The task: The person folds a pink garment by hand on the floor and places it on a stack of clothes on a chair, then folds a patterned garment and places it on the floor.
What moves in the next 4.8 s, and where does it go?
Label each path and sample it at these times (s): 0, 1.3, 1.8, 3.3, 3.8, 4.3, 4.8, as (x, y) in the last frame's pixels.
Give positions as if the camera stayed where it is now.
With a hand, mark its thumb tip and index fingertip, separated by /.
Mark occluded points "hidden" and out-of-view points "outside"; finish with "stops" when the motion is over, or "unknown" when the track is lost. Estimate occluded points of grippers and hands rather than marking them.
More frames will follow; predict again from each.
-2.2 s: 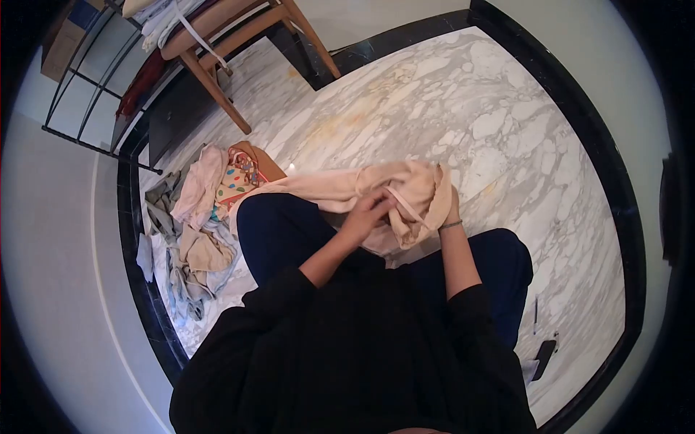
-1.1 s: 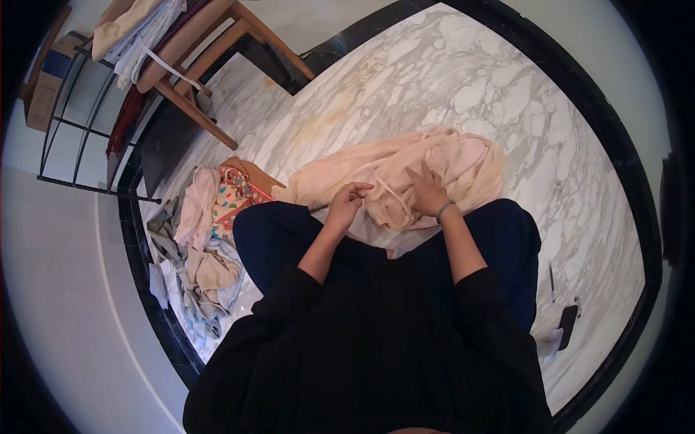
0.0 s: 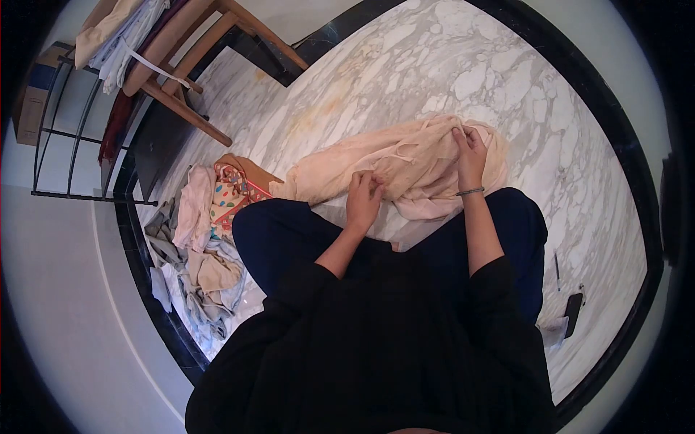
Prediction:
peach-pink garment with drawstring: (402, 165) (401, 165) (401, 166) outside (454, 167) (438, 164) (436, 192)
right hand: (456, 130)/(456, 127) (432, 145)/(437, 142) (431, 161)/(434, 150) unknown

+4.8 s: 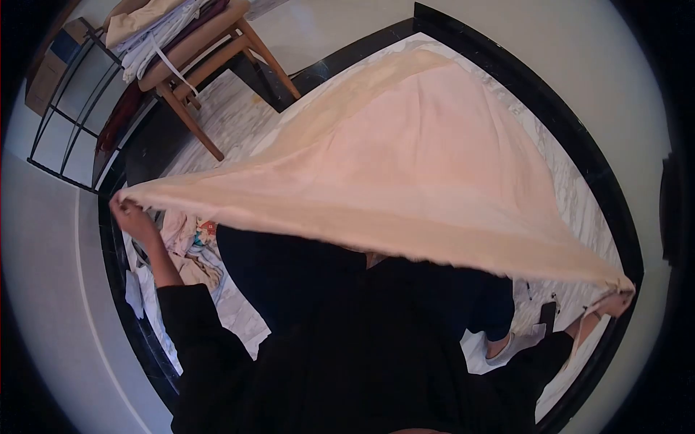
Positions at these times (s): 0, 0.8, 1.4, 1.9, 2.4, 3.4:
peach-pink garment with drawstring: (402, 174) (425, 204) (492, 141) (493, 153) (437, 164) (292, 109)
left hand: (127, 198)/(123, 193) (330, 249)/(355, 234) (387, 177)/(396, 158) (383, 177)/(402, 140) (277, 133)/(281, 119) (53, 89)/(52, 94)
right hand: (628, 292)/(629, 286) (502, 160)/(504, 157) (422, 173)/(431, 153) (402, 167)/(409, 153) (439, 301)/(406, 275) outside

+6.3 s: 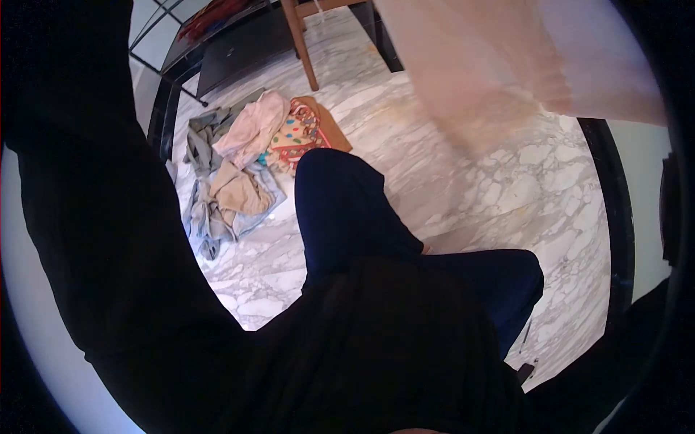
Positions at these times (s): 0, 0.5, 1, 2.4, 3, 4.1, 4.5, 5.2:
peach-pink garment with drawstring: hidden hidden (523, 131) (515, 123) (509, 134) (497, 150) (471, 167) (480, 171)

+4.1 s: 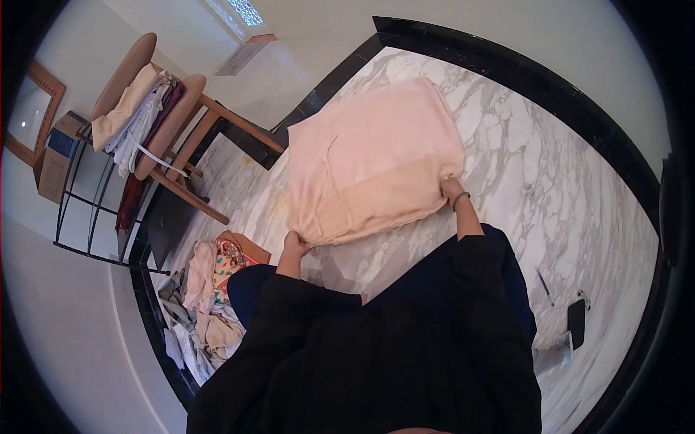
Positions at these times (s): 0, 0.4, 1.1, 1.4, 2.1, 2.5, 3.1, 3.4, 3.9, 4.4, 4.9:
peach-pink garment with drawstring: (375, 165) (370, 197) (371, 197) (367, 201) (312, 93) (365, 179) (373, 194) (373, 192) (375, 194) (375, 187) (377, 187)
left hand: (305, 230)/(310, 224) (281, 243)/(276, 241) (306, 202)/(306, 209) (292, 206)/(300, 209) (221, 147)/(225, 137) (301, 211)/(307, 216) (305, 230)/(296, 233) (292, 214)/(286, 209) (295, 201)/(285, 202) (287, 177)/(282, 169) (381, 212)/(382, 190)
right hand: (436, 186)/(438, 186) (457, 189)/(471, 189) (430, 182)/(439, 183) (436, 191)/(449, 186) (452, 72)/(440, 72) (456, 184)/(456, 192) (469, 180)/(474, 184) (474, 166)/(482, 169) (471, 181)/(487, 179) (474, 167)/(482, 168) (460, 189)/(485, 179)

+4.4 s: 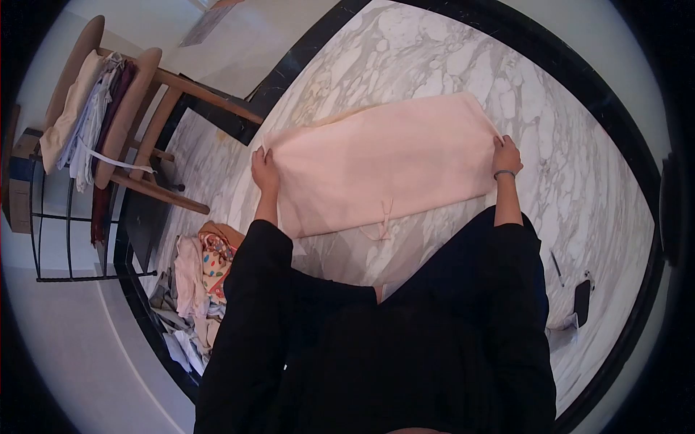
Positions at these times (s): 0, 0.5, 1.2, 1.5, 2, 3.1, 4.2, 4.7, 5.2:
peach-pink garment with drawstring: (382, 163) (384, 161) (378, 162) (379, 166) (330, 177) (336, 182) (325, 193) (340, 199) (157, 95)
left hand: (272, 155)/(264, 146) (393, 194)/(394, 169) (313, 207)/(298, 190) (295, 205)/(297, 203) (271, 180)/(289, 187) (294, 197)/(282, 189) (305, 191)/(314, 189) (294, 176)/(321, 178) (201, 197)/(214, 187)
right hand: (494, 140)/(501, 141) (477, 163)/(502, 153) (475, 161)/(474, 159) (483, 132)/(476, 134) (291, 222)/(297, 196) (382, 191)/(386, 184) (329, 204)/(339, 180) (351, 179)/(337, 179) (105, 82)/(106, 91)

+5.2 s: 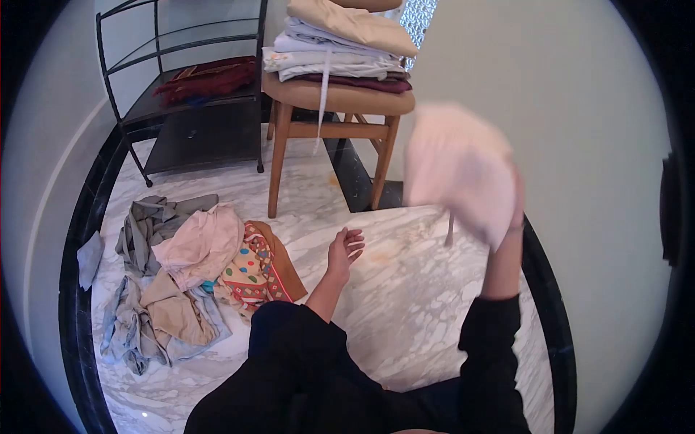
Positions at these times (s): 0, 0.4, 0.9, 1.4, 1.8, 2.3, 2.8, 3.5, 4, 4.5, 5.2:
peach-pink garment with drawstring: (458, 171) outside (384, 9) (392, 39) (392, 39) hidden hidden hidden hidden hidden hidden
light pink garment with beige hem: (202, 245) (202, 245) (202, 245) (202, 245) (202, 245) (202, 245) (204, 241) (271, 235) (369, 254) (377, 283) (362, 280)
left hand: (347, 229)/(361, 234) (358, 227)/(367, 229) (351, 227)/(361, 227) (354, 228)/(362, 228) (349, 226)/(360, 223) (293, 208)/(298, 197) (282, 215)/(290, 204) (364, 236)/(383, 240) (381, 258)/(381, 256) (380, 272)/(374, 266) (365, 278)/(361, 265)
right hand: (507, 161)/(487, 148) outside (340, 3)/(338, 2) (357, 16)/(351, 17) (314, 192)/(312, 189) (251, 234)/(245, 224) (243, 231)/(243, 236) (321, 222)/(319, 224) (526, 313)/(521, 303) (474, 304)/(476, 292) (406, 312)/(419, 300)

